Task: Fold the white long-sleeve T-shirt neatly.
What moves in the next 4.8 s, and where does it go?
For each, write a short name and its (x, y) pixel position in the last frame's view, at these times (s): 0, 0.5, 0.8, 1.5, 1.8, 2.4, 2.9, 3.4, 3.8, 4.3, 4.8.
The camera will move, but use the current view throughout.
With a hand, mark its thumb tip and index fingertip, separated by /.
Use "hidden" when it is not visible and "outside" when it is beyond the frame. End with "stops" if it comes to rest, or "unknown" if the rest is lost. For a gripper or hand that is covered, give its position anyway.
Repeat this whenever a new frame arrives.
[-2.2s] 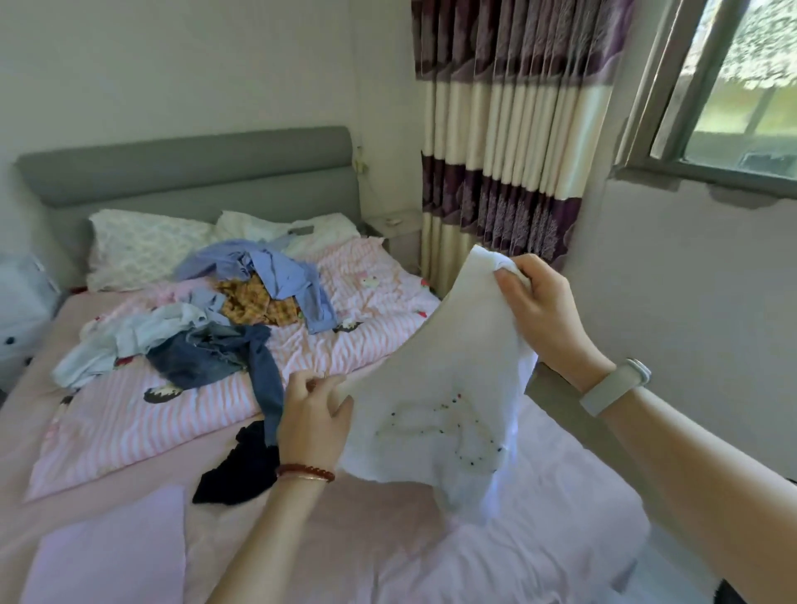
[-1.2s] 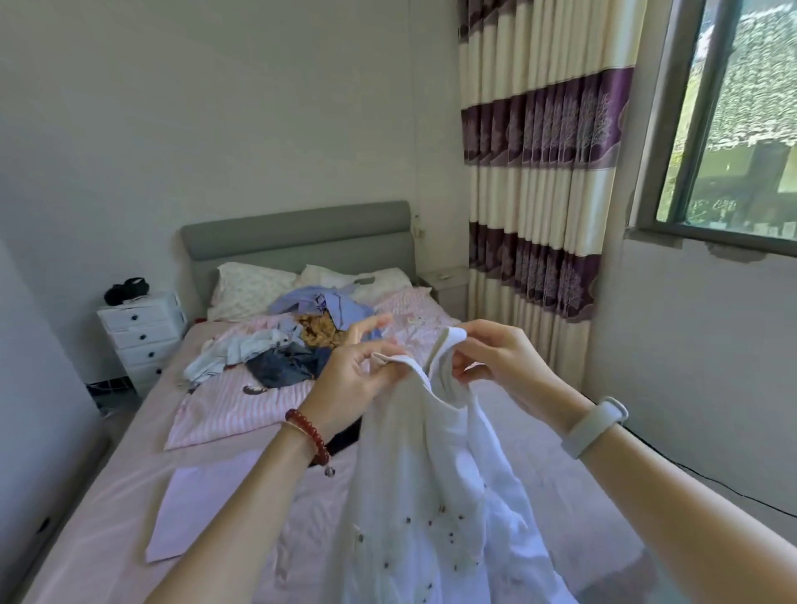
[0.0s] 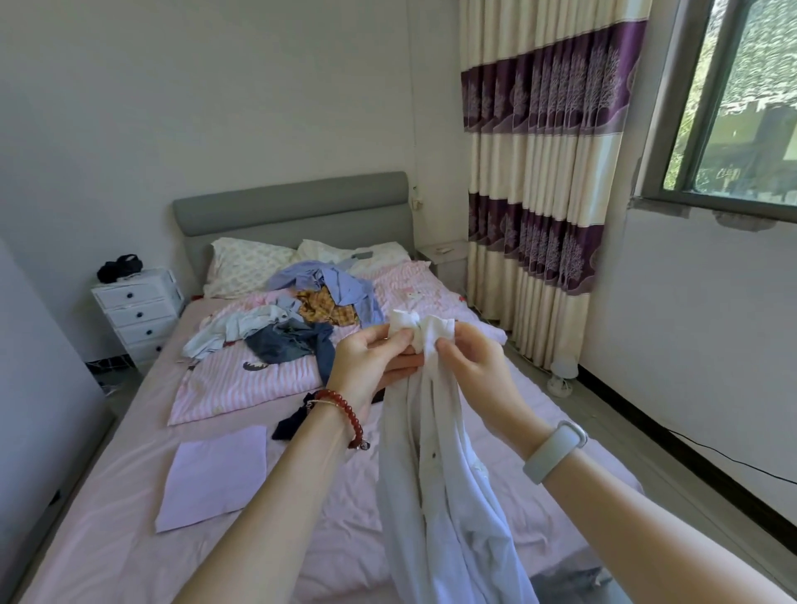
white long-sleeve T-shirt: (438, 479) (411, 479) (413, 496) (430, 461) (388, 420) (388, 463) (390, 457) (417, 429) (418, 426) (429, 417) (429, 418)
left hand: (411, 331)/(416, 326) (347, 349)/(348, 341) (287, 365)/(277, 357) (313, 365)/(307, 376) (318, 343)/(303, 357) (373, 428)/(368, 421) (413, 428)/(413, 419) (423, 391)/(423, 385) (418, 384)/(418, 389) (415, 371)/(412, 378) (444, 384)/(443, 387)
right hand: (441, 339)/(437, 349) (482, 352)/(471, 370) (525, 339)/(511, 334) (501, 325)/(499, 320) (447, 313)/(449, 313) (440, 423)/(447, 419) (501, 447)/(498, 449) (513, 386)/(515, 380) (537, 405)/(538, 410) (563, 387)/(561, 380) (550, 406)/(547, 409)

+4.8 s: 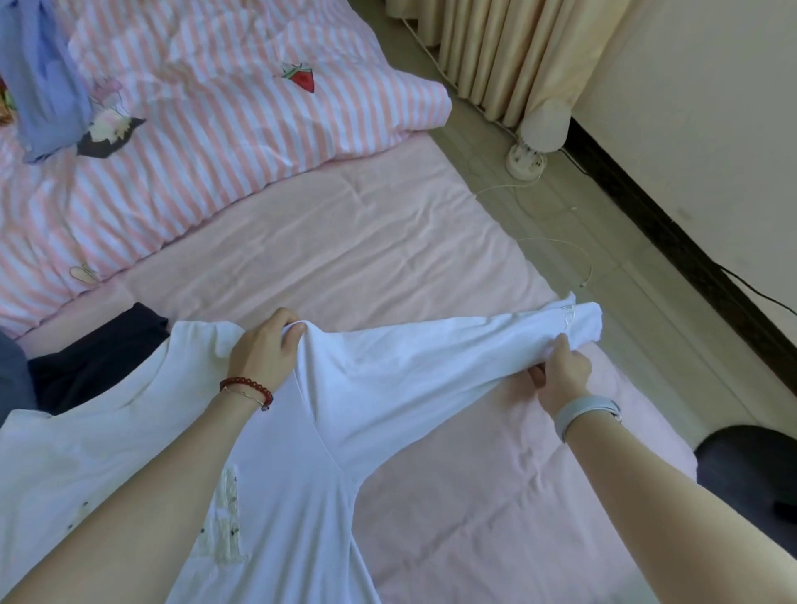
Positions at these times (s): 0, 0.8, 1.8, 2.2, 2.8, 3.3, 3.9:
white long-sleeve T-shirt: (255, 479) (282, 427) (380, 368) (320, 420) outside outside outside
left hand: (295, 323)/(293, 332) (432, 298)/(424, 289) (511, 275)/(502, 272) (444, 321)/(450, 304) outside outside outside
right hand: (556, 338)/(549, 343) (589, 332)/(587, 326) (616, 318)/(623, 319) (599, 280)/(600, 290) outside outside outside

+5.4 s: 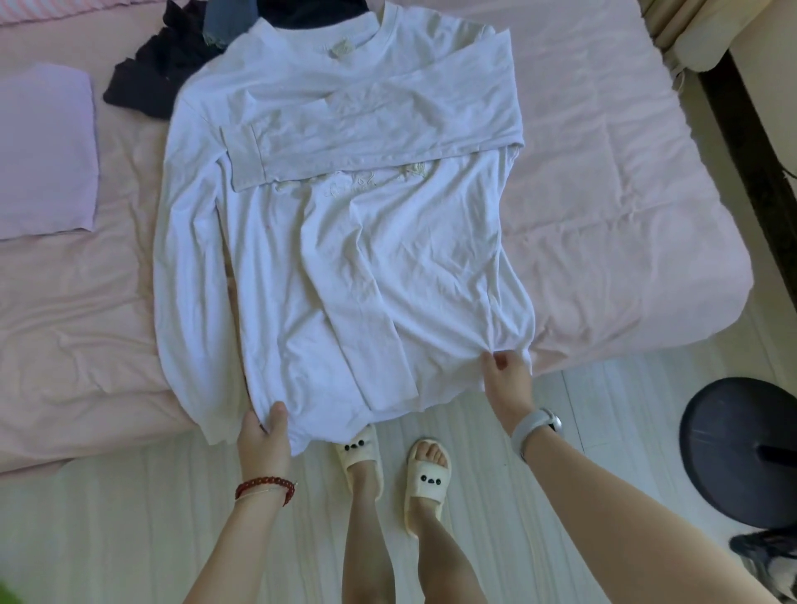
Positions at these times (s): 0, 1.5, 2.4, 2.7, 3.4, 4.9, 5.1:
white long-sleeve T-shirt: (349, 230) (372, 241) (364, 228) (364, 228) (302, 178) (351, 205) (381, 216)
left hand: (279, 402)/(280, 399) (283, 446)/(262, 451) (296, 408)/(270, 373) (205, 345)/(175, 319) (42, 304)/(21, 313) (190, 58)/(203, 87) (243, 83)/(238, 124)
right hand: (488, 353)/(485, 364) (587, 400)/(585, 405) (482, 364)/(490, 324) (354, 302)/(352, 258) (105, 255)/(121, 258) (407, 114)/(402, 121) (475, 53)/(489, 35)

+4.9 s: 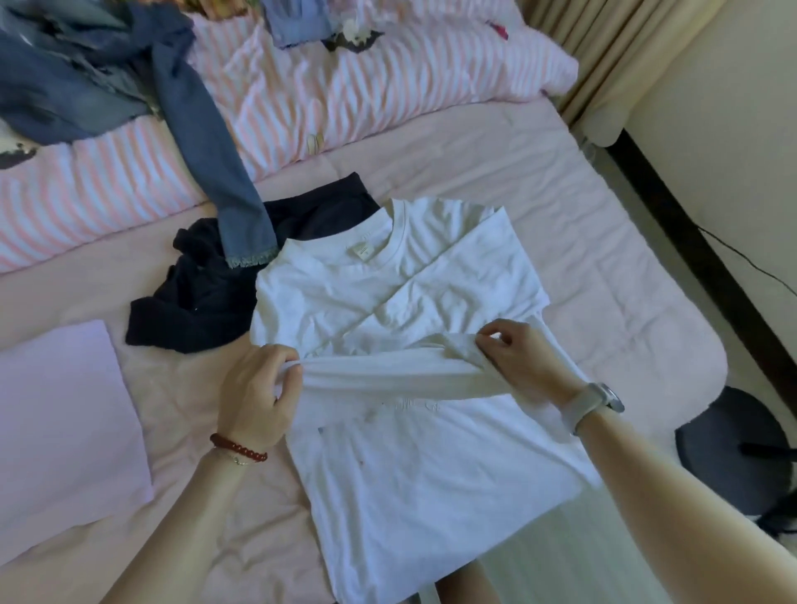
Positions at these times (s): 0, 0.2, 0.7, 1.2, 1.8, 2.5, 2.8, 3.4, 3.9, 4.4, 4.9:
white long-sleeve T-shirt: (417, 392) (436, 383) (421, 376) (443, 377) (434, 364) (418, 348) (416, 344) (463, 411) (476, 455) (462, 450) (472, 453)
left hand: (297, 360)/(298, 368) (326, 344)/(316, 369) (319, 338)/(316, 345) (286, 337)/(245, 375) (278, 309)/(266, 303) (262, 242)/(265, 254) (272, 254)/(261, 272) (316, 370)/(298, 382) (405, 541)/(385, 514) outside/(408, 595) (358, 449)/(336, 417)
right hand: (477, 335)/(474, 341) (515, 266)/(517, 244) (522, 303)/(523, 297) (573, 228)/(569, 246) (537, 223)/(535, 210) (454, 233)/(450, 201) (438, 191)/(440, 187) (535, 269)/(536, 274) (611, 410)/(595, 399) (616, 471)/(572, 456) (549, 363)/(532, 334)

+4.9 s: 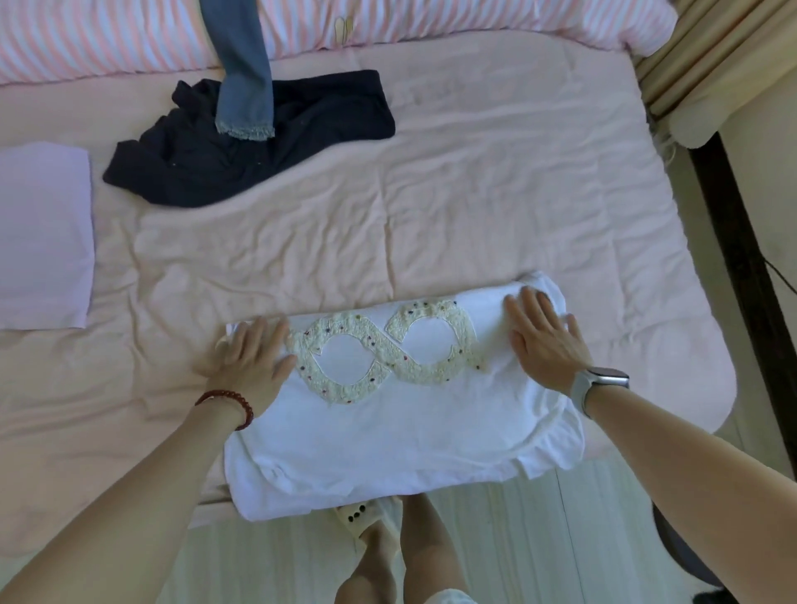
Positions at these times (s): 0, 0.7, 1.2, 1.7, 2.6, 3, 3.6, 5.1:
white long-sleeve T-shirt: (405, 399) (402, 400) (397, 398) (384, 209) (385, 264) (385, 264) (381, 270) (296, 274)
left hand: (286, 352)/(276, 315) (251, 320)/(245, 332) (252, 326)/(247, 313) (143, 92)/(142, 83) (297, 293)/(282, 259) (235, 274)/(205, 251) (337, 254)/(319, 218) (221, 303)/(206, 298)
right hand: (513, 329)/(507, 295) (541, 275)/(556, 300) (520, 294)/(514, 284) (566, 70)/(569, 57) (458, 267)/(454, 241) (521, 236)/(526, 207) (537, 245)/(537, 255) (328, 294)/(320, 257)

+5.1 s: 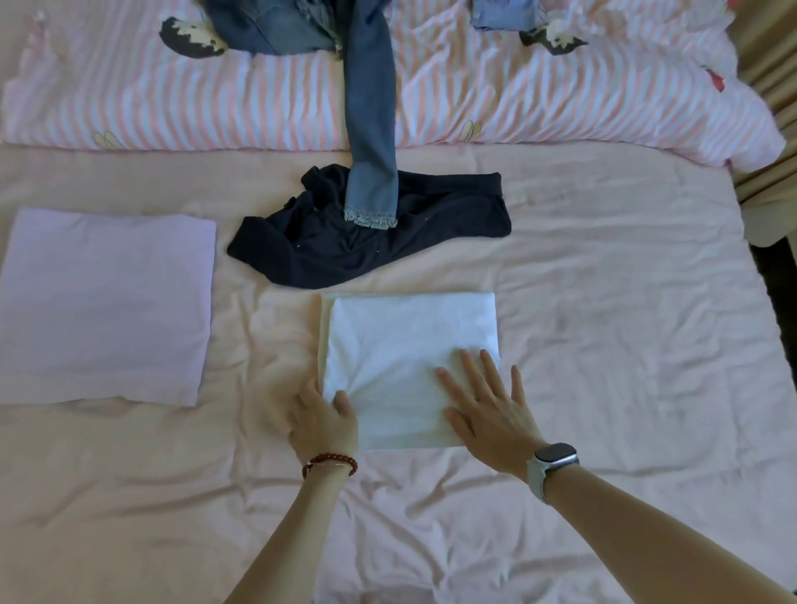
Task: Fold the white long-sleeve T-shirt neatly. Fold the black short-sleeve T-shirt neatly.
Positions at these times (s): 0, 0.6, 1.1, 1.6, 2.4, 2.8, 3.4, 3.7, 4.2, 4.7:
white long-sleeve T-shirt: (408, 370) (411, 370) (411, 370) (420, 372) (85, 296) (106, 298) (95, 296) stops
black short-sleeve T-shirt: (355, 230) (355, 230) (355, 230) (355, 230) (355, 230) (355, 230) (355, 230) (355, 230) (345, 395) (332, 410)
left hand: (334, 395)/(315, 385) (411, 365)/(410, 328) (369, 338)/(346, 302) (342, 351)/(331, 336) outside outside (105, 295)/(86, 254) (201, 365)/(196, 316) (281, 395)/(255, 367) (272, 427)/(269, 441)
right hand: (449, 404)/(440, 361) (438, 398)/(431, 372) (463, 345)/(465, 306) (475, 363)/(488, 340) (140, 280)/(154, 256) (167, 291)/(215, 276) (156, 290)/(158, 259) (292, 272)/(309, 258) (323, 487)/(317, 473) (384, 370)/(363, 332)

